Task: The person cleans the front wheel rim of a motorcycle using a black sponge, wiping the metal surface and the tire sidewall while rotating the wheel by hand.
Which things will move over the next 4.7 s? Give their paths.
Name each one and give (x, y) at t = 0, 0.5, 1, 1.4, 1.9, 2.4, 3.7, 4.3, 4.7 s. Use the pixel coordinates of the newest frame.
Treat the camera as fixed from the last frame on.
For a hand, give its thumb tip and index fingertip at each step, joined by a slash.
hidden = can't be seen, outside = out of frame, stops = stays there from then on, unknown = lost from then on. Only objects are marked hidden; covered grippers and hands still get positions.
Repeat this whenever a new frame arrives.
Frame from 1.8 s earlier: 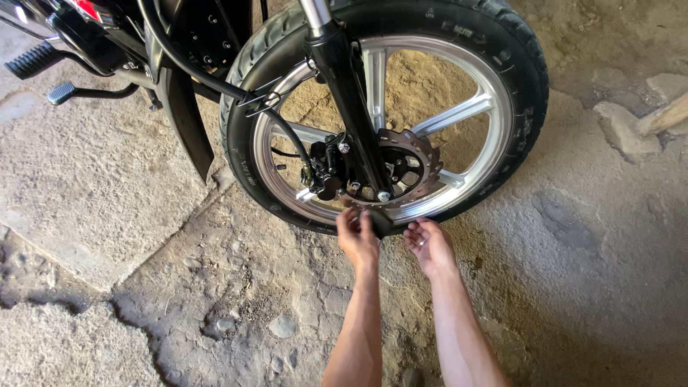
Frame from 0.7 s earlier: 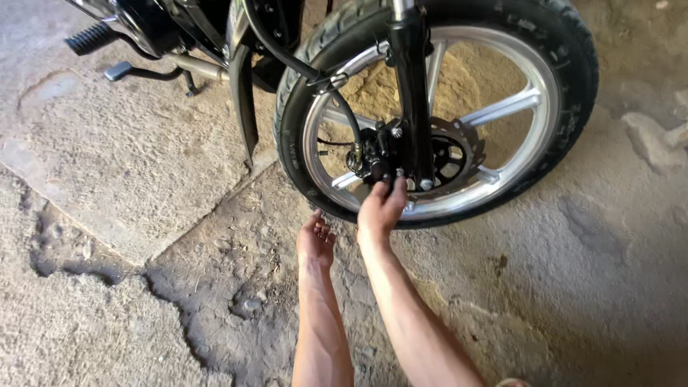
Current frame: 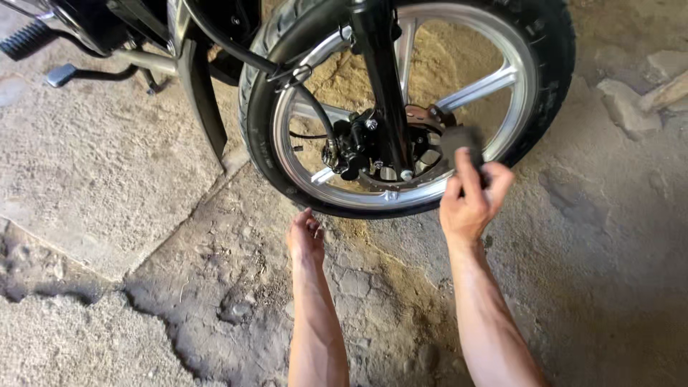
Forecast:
black sponge: (461, 147) (463, 167) (397, 189) (405, 192) (438, 191) (433, 191) (398, 224) (392, 227) (409, 211)
left hand: (309, 209)/(307, 213) (309, 202)/(298, 203) (317, 200)/(309, 199) (319, 201)/(314, 202) (307, 201)/(308, 200) (290, 199)/(291, 200) (330, 208)/(331, 207) (331, 208)/(333, 207) (319, 206)/(321, 206)
right hand: (450, 175)/(453, 157) (455, 188)/(460, 171) (407, 184)/(408, 178) (397, 211)/(398, 188) (426, 204)/(438, 182) (418, 206)/(421, 188) (395, 220)/(403, 200) (388, 226)/(395, 203) (406, 200)/(428, 186)

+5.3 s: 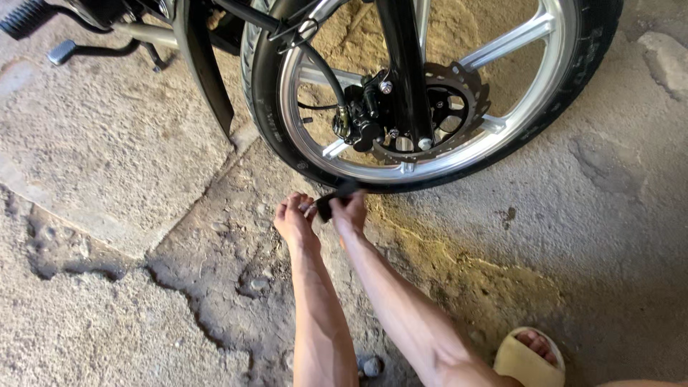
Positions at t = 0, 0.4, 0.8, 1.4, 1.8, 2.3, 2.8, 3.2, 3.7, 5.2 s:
black sponge: (337, 200) (362, 195) (404, 184) (388, 181) (388, 168) (337, 166) (353, 162) (339, 148) (391, 158) (470, 205)
left hand: (294, 195)/(297, 195) (293, 200)/(298, 199) (281, 201)/(284, 198) (274, 195)/(274, 193) (267, 191)/(270, 190) (279, 197)/(281, 196) (285, 198)/(288, 198) (296, 201)/(299, 199) (310, 197)/(310, 197) (413, 190)/(405, 177)
right hand: (377, 196)/(394, 187) (360, 191)/(369, 185) (408, 190)/(415, 179) (376, 183)/(381, 167) (375, 174)/(371, 168) (342, 183)/(336, 162) (345, 153)/(345, 144) (331, 168)/(342, 142) (381, 173)/(383, 145) (479, 188)/(474, 186)

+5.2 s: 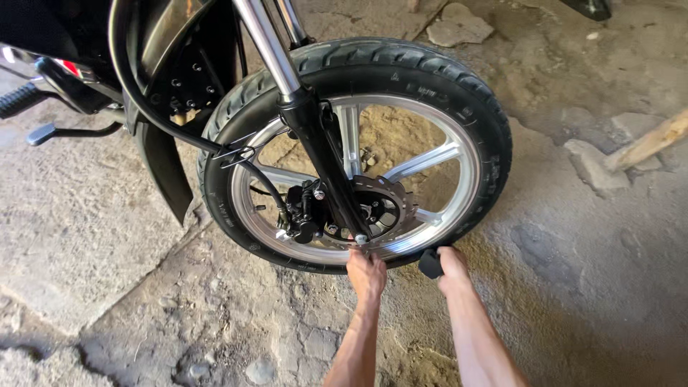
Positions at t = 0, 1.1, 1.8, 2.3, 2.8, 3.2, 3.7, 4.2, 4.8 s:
black sponge: (432, 263) (441, 200) (398, 233) (376, 261) (437, 208) (355, 251) (369, 238) (317, 269) (323, 266)
motorcycle front wheel with silver rim: (356, 168) (343, 159) (336, 164) stops
left hand: (370, 252)/(363, 238) (314, 247)/(327, 242) (292, 252)/(301, 248) (289, 255)/(298, 251) (282, 254)/(292, 248) (285, 251)/(294, 245) (301, 252)/(309, 248) (292, 262)/(301, 254) (274, 262)/(283, 254)
right hand: (439, 247)/(436, 244) (418, 223)/(432, 197) (387, 243)/(392, 227) (369, 263)/(376, 256) (426, 234)/(430, 219) (366, 239)/(364, 234) (358, 253)/(357, 233) (331, 256)/(330, 257) (339, 261)/(343, 251)

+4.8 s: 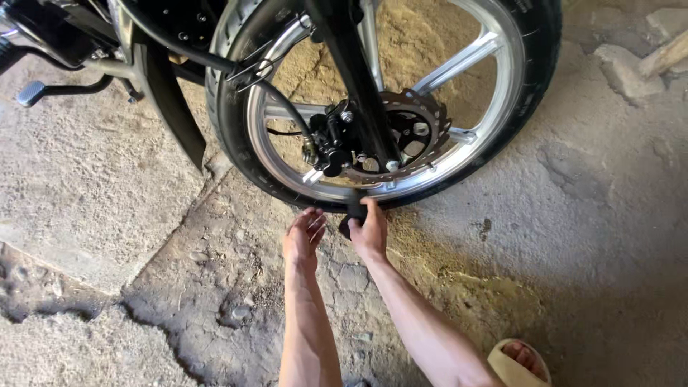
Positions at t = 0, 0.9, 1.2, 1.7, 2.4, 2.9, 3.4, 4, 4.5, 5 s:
black sponge: (354, 214) (327, 186) (367, 192) (321, 191) (333, 208) (285, 147) (245, 143) (282, 193) (356, 170) (380, 105)
left hand: (305, 214)/(312, 206) (278, 210)/(284, 203) (273, 211)/(280, 203) (281, 217)/(287, 212) (294, 196)/(298, 186) (282, 197)/(284, 189) (268, 199)/(275, 194) (270, 207)/(276, 202) (303, 188)/(309, 187) (323, 184)/(330, 182)
right hand: (369, 208)/(373, 198) (325, 191)/(332, 182) (351, 192)/(361, 180) (325, 197)/(331, 180) (343, 199)/(325, 200) (290, 175)/(295, 157) (254, 168)/(237, 151) (296, 198)/(283, 181) (355, 179)/(355, 150) (370, 147)/(369, 115)

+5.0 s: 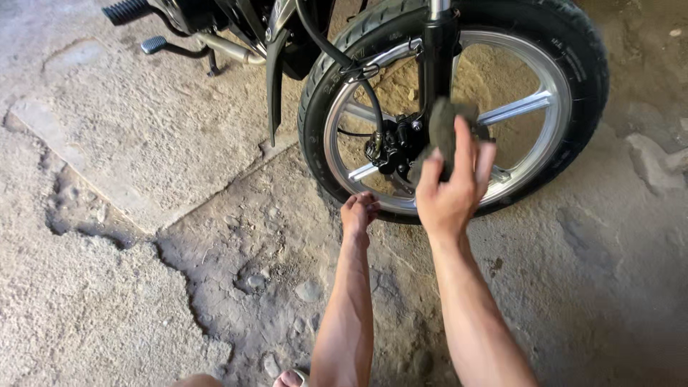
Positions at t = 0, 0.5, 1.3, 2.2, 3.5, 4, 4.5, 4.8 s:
black sponge: (446, 134) (432, 67) (460, 122) (412, 181) (411, 113) (369, 149) (365, 186) (365, 184)
left hand: (365, 194)/(371, 194) (377, 193)/(382, 193) (365, 195)/(372, 194) (370, 208)/(375, 207) (409, 134)/(401, 116) (376, 126)/(374, 126) (369, 163)/(367, 157) (370, 178)/(369, 176)
right hand: (428, 166)/(436, 140) (429, 125)/(428, 97) (468, 150)/(466, 134) (406, 201)/(413, 181) (433, 180)/(430, 176) (444, 183)/(443, 178) (441, 193)/(439, 185) (446, 197)/(440, 193)

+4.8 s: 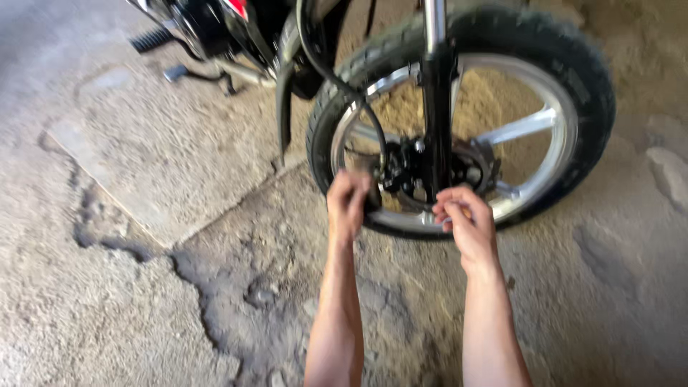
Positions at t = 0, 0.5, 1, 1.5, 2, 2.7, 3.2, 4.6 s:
black sponge: (364, 189) (394, 218) (361, 210) (400, 186) (445, 245) (424, 231) (381, 229) (337, 167)
left hand: (369, 183)/(368, 182) (387, 210)/(385, 203) (357, 197)/(348, 190) (424, 197)/(416, 192) (440, 241)/(443, 236) (336, 209)/(343, 207) (329, 217)/(330, 208) (328, 218)/(333, 214)
right hand: (447, 202)/(441, 199) (436, 198)/(428, 195) (433, 201)/(424, 201) (467, 196)/(460, 192) (458, 245)/(441, 240) (415, 236)/(426, 225) (377, 224)/(390, 213) (334, 166)/(348, 148)

